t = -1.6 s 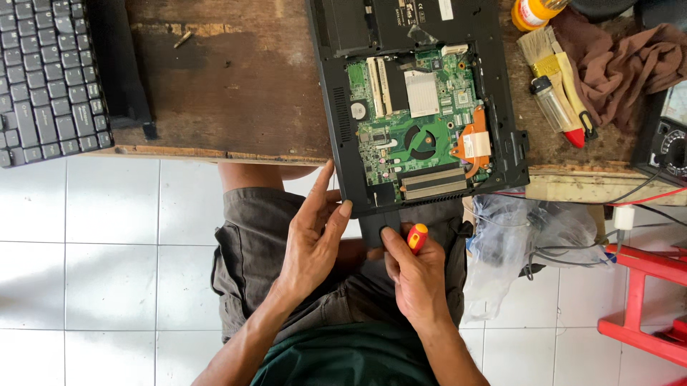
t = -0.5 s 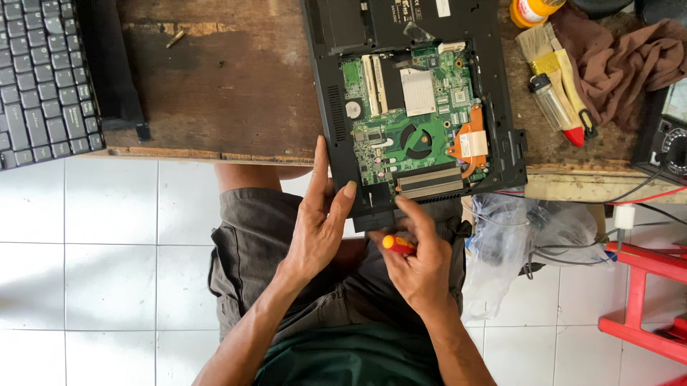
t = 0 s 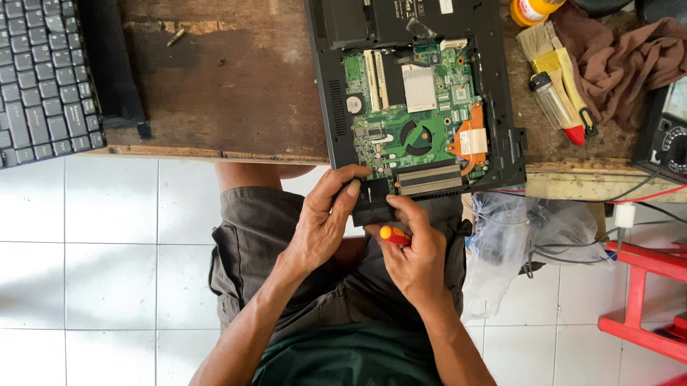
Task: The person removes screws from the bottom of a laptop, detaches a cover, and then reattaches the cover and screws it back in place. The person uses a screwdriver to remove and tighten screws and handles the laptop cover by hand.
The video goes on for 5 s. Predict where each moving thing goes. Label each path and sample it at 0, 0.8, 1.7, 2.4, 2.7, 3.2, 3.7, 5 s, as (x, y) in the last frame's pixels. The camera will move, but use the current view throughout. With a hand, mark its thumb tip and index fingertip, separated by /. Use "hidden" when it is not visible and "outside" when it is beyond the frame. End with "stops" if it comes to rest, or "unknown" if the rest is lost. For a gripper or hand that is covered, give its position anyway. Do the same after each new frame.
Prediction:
red and yellow screwdriver: (395, 236) (401, 222) (404, 268) (421, 255) (422, 230) (410, 250) (398, 229) (440, 251)
small black plastic slot card: (372, 216) (370, 219) (367, 239) (374, 235) (372, 222) (371, 215) hidden hidden
left hand: (354, 186)/(367, 164) (357, 187)/(368, 176) (369, 227)/(364, 226) (371, 232)/(372, 226) (367, 235)/(366, 231) (360, 229)/(324, 183) (364, 213)/(361, 165) (371, 207)/(366, 199)
right hand: (365, 225)/(386, 197) (372, 217)/(387, 240) (375, 264)/(374, 264) (390, 248)/(389, 252) (390, 220)/(393, 231) (387, 233)/(412, 210) (379, 210)/(392, 194) (417, 227)/(413, 217)

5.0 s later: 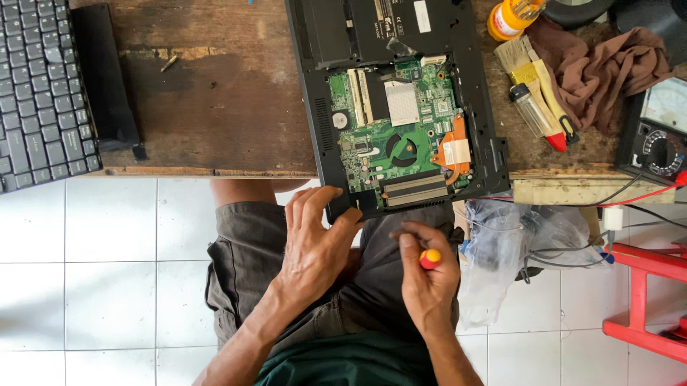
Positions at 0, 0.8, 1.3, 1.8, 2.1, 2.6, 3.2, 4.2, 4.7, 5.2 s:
black laptop with exposed motherboard: (394, 83) (394, 83) (394, 83) (395, 87) (394, 90) (395, 94) (388, 122) (373, 128) (375, 127) (380, 124)
red and yellow screwdriver: (430, 259) (438, 256) (471, 235) (462, 229) (461, 228) (465, 228) (550, 142) (523, 114) (525, 115) (532, 113)
left hand: (362, 219)/(355, 211) (345, 205)/(340, 198) (352, 49)/outside outside outside outside (274, 75)/(250, 99) (236, 134)/(247, 130) (235, 138)/(242, 130) (246, 132)/(252, 152)
right hand: (407, 237)/(404, 227) (412, 238)/(410, 227) (454, 212)/(441, 214) (447, 207)/(419, 219) (449, 208)/(421, 218) (452, 207)/(432, 223) (523, 129)/(523, 137) (498, 100)/(493, 114) (501, 100)/(500, 117) (508, 99)/(508, 119)

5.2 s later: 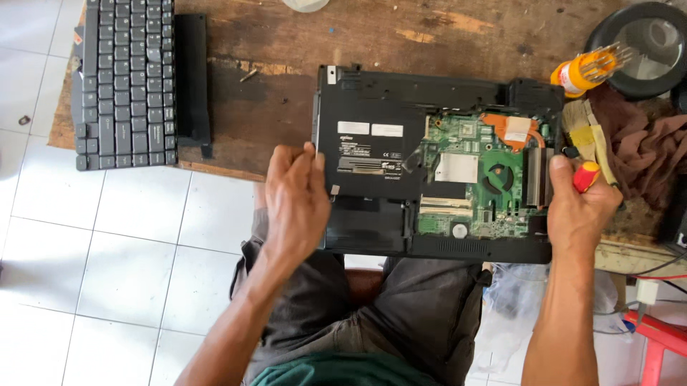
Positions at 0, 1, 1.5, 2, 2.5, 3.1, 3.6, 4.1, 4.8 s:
black laptop with exposed motherboard: (437, 165) (429, 168) (426, 165) (424, 165) (426, 167) (426, 166) (428, 165) (425, 161) (420, 159)
red and yellow screwdriver: (585, 177) (583, 179) (580, 179) (580, 178) (582, 178) (580, 179) (583, 178) (581, 179) (571, 181)
left hand: (315, 154)/(314, 172) (399, 146)/(409, 120) (452, 163)/(480, 140) (489, 187)/(503, 151) (486, 190)/(490, 163) (444, 127)/(454, 108) (454, 115)/(452, 108) (452, 107)/(448, 106) (446, 190)/(458, 169)
right hand: (562, 158)/(559, 178) (561, 160)/(561, 187) (555, 162)/(555, 160) (558, 160)/(556, 160) (558, 160)/(558, 160) (555, 162)/(553, 163) (561, 161)/(552, 169) (555, 162)/(568, 198) (552, 164)/(552, 163)

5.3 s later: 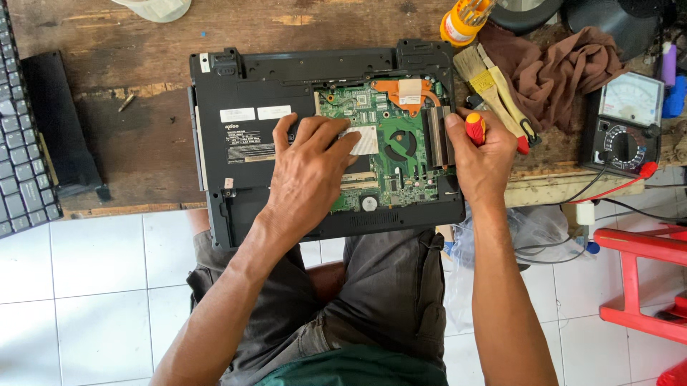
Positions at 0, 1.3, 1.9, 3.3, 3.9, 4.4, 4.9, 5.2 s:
left hand: (351, 155)/(357, 140) (348, 157)/(348, 119) (348, 156)/(350, 119) (343, 153)/(350, 117) (342, 154)/(350, 115) (338, 147)/(348, 116) (349, 156)/(352, 123) (348, 153)/(349, 118)

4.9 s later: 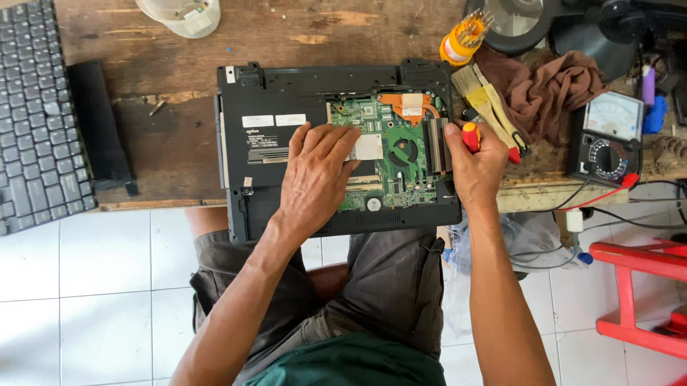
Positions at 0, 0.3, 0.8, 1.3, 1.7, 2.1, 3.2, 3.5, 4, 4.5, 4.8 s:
red and yellow screwdriver: (470, 137) (469, 136) (469, 138) (478, 121) stops
black laptop keyboard: (36, 116) (36, 116) (36, 116) (36, 116) (36, 116) (36, 116) outside outside outside stops
left hand: (357, 161)/(360, 132) (356, 159)/(358, 127) (357, 161)/(358, 130) (347, 160)/(346, 124) (148, 163)/(103, 130) (97, 180)/outside (117, 18)/outside (139, 26)/outside (144, 42)/outside (91, 155)/(4, 141) (80, 155)/(24, 149)
right hand: (450, 127)/(456, 128) (449, 127)/(456, 128) (448, 127)/(454, 131) (460, 108)/(467, 130) (463, 111)/(471, 140) (463, 111)/(473, 142) (462, 111)/(470, 140) (459, 107)/(474, 139) (459, 106)/(472, 138) (461, 109)/(469, 136) (462, 110)/(473, 142)

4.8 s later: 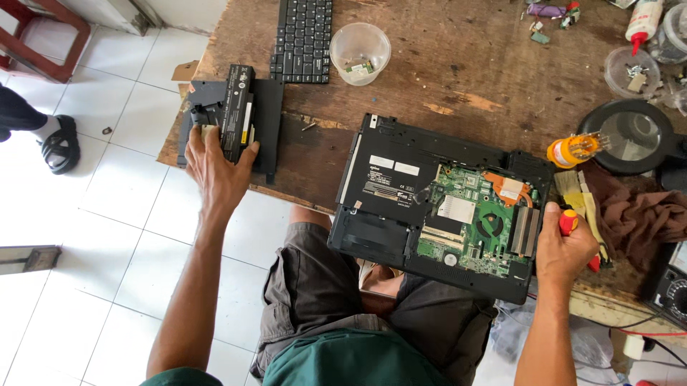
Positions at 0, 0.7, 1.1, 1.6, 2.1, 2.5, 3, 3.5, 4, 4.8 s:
red and yellow screwdriver: (568, 222) (567, 222) (568, 222) (567, 223) (569, 222) (583, 231) (444, 248) (449, 249) (478, 240) (480, 260)
long black laptop battery: (237, 113) (290, 134) (313, 139) (315, 146) stops
small black plastic cover: (206, 118) (206, 118) (206, 118) (206, 118) (222, 117) (353, 186) (427, 211) (428, 220) (374, 193) (399, 174)
clear bracket with beige ends: (227, 144) (227, 144) (227, 144) (227, 144) (237, 146) (352, 211) (412, 232) (418, 238) (429, 225) (439, 228)
left hand: (254, 146)/(220, 130) (299, 173)/(270, 155) (320, 174)/(289, 149) (238, 153)/(196, 141) (224, 143)/(209, 134) (340, 206)/(339, 197) (417, 231)/(412, 218) (401, 221)/(404, 221) (349, 181)/(355, 192) (395, 244)/(400, 192)
right hand: (556, 206)/(558, 238) (555, 206)/(559, 239) (555, 206)/(559, 238) (558, 206)/(559, 234) (558, 205)/(560, 234) (570, 211)/(561, 225) (424, 244)/(425, 243) (430, 242)/(438, 251) (447, 238)/(451, 243) (454, 243)/(458, 245)

